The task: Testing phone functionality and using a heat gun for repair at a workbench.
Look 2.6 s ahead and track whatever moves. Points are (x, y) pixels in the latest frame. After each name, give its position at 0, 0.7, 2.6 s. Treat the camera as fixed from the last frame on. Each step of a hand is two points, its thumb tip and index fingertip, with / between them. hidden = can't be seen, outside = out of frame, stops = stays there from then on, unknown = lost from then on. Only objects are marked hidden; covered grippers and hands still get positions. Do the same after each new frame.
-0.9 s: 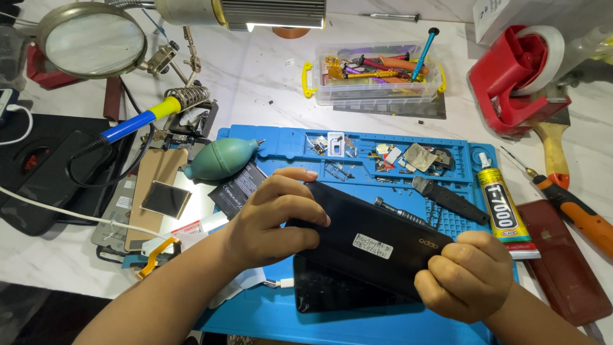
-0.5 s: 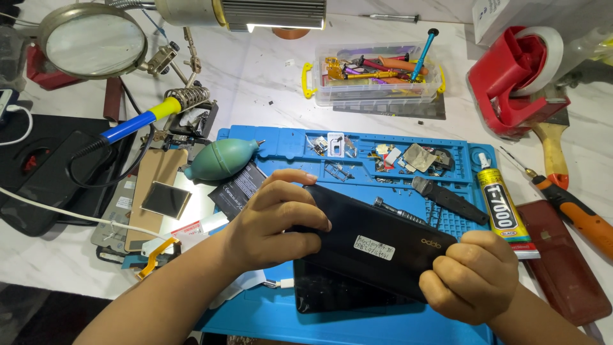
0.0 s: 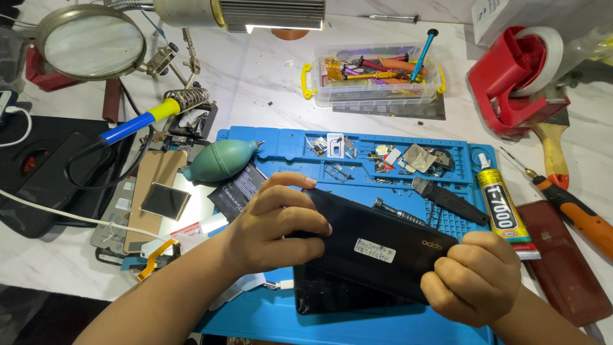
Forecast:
black Oppo phone with white sticker: (375, 245) (377, 246) (333, 216)
left hand: (328, 230)/(322, 245) (341, 238)/(339, 247) (316, 241)/(325, 213)

